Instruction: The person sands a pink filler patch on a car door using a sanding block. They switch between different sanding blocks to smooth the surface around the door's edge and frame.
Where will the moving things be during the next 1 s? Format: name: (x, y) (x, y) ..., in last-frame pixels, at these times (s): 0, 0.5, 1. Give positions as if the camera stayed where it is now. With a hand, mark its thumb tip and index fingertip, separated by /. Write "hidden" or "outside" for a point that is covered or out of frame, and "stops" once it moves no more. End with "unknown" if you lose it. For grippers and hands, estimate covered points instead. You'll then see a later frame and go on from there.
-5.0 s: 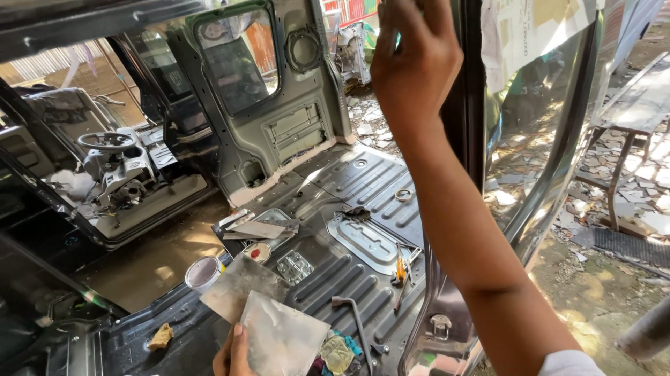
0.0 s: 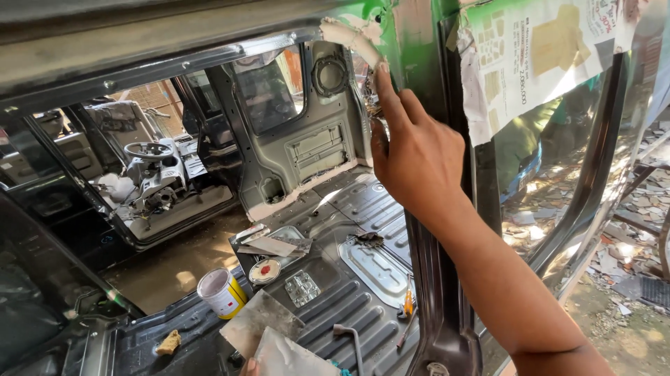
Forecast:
right hand: (376, 120)/(380, 67) (337, 90)/(336, 26) outside/(285, 372)

